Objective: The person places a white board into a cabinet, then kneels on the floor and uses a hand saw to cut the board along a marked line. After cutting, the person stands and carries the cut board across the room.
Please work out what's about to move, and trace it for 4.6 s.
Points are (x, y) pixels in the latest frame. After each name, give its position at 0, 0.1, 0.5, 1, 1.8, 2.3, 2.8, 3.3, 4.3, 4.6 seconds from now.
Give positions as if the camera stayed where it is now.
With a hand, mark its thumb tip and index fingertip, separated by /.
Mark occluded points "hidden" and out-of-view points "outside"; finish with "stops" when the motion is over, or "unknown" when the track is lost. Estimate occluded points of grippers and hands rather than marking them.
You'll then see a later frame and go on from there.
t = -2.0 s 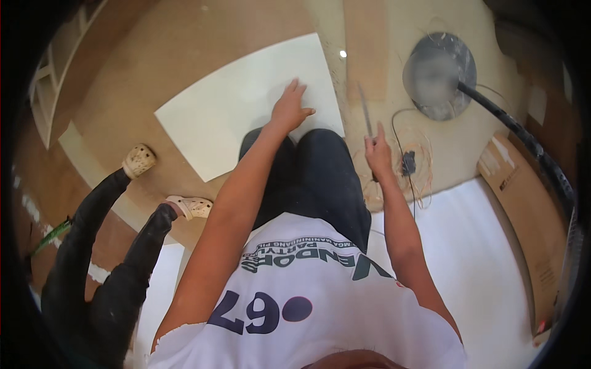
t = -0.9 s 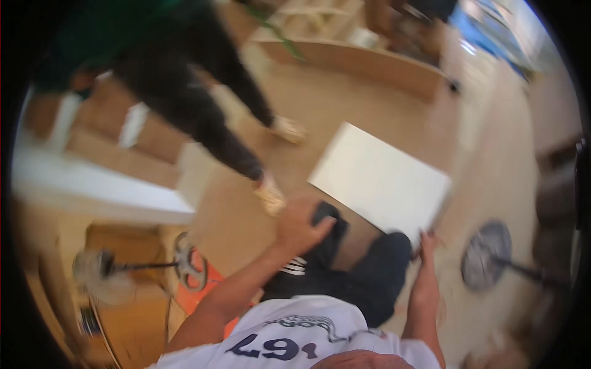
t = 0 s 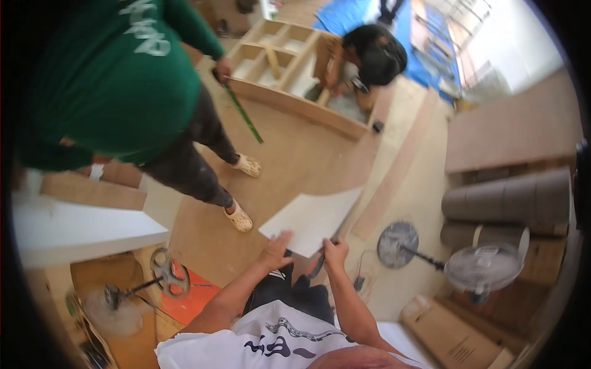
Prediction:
white laminate board with grey back: (310, 220) (306, 230) (288, 246) (244, 319) (161, 365) outside outside outside stops
metal file with red and black handle: (321, 258) (329, 263) (339, 255) (342, 225) (188, 276) (142, 331) (137, 362) (128, 366) outside outside
left hand: (295, 258)/(293, 234) (296, 266)/(299, 248) (299, 266)/(307, 252) (245, 322)/(236, 314) outside outside outside outside outside outside
right hand: (326, 240)/(327, 241) (328, 243)/(329, 244) (336, 236)/(336, 237) (345, 224)/(351, 229) (201, 274)/(203, 268) (146, 327)/(147, 325) (138, 356)/(139, 355) (133, 368)/(132, 365) outside outside

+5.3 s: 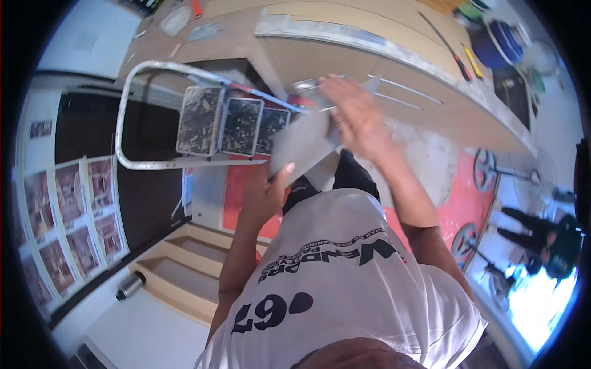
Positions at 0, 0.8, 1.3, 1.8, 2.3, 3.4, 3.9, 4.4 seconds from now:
white laminate board with grey back: (309, 138) (406, 200) (429, 203) (438, 206) (421, 199) (325, 158) (307, 147) (392, 107)
grey sandpaper piece: (312, 90) (479, 169) (491, 184) (499, 177) (464, 182) (447, 48) hidden hidden
left hand: (287, 167)/(286, 165) (390, 202)/(387, 189) (414, 206)/(411, 196) (419, 210)/(421, 197) (401, 209)/(399, 197) (307, 189)/(300, 178) (352, 200)/(363, 188) (335, 186)/(312, 167)
right hand: (336, 114)/(322, 90) (448, 164)/(457, 149) (466, 178)/(478, 167) (478, 173)/(489, 163) (450, 180)/(458, 169) (447, 51)/(440, 44) (390, 137)/(379, 138) (449, 170)/(441, 157)

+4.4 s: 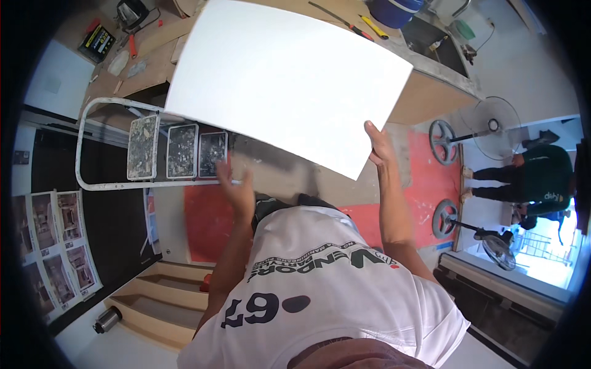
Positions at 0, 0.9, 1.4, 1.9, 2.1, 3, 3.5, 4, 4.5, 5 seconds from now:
white laminate board with grey back: (288, 83) (306, 89) (295, 89) (298, 91) (344, 83) (229, 65) outside outside outside outside
left hand: (252, 170)/(228, 158) (236, 94)/(255, 85) (223, 116)/(243, 103) (226, 118)/(246, 105) (245, 110)/(267, 94) (174, 142)/(198, 135) (79, 133)/(80, 138) (97, 146)/(104, 160) (90, 139)/(101, 154) (92, 147)/(101, 159)
right hand: (367, 122)/(359, 116) (387, 143)/(383, 139) (381, 149)/(376, 147) (369, 169)/(363, 163) (360, 173)/(358, 159) (262, 117)/(262, 101) outside outside outside outside

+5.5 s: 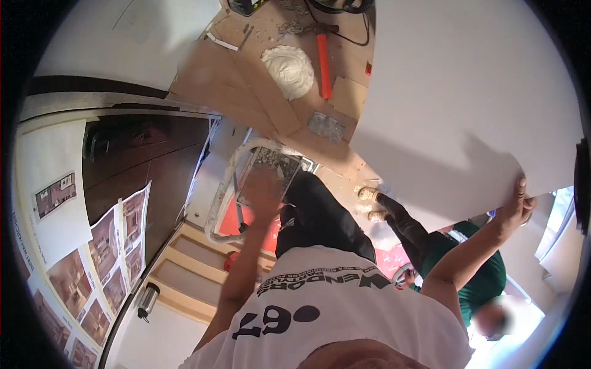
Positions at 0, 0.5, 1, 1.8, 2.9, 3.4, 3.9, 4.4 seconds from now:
white laminate board with grey back: (466, 111) (465, 101) (459, 91) (529, 146) hidden hidden hidden hidden
left hand: (281, 182)/(274, 174) (329, 196)/(324, 190) (329, 194)/(326, 189) unknown
right hand: (523, 174)/(520, 171) (513, 180)/(510, 176) (505, 168)/(505, 168) (561, 248)/(565, 235) unknown

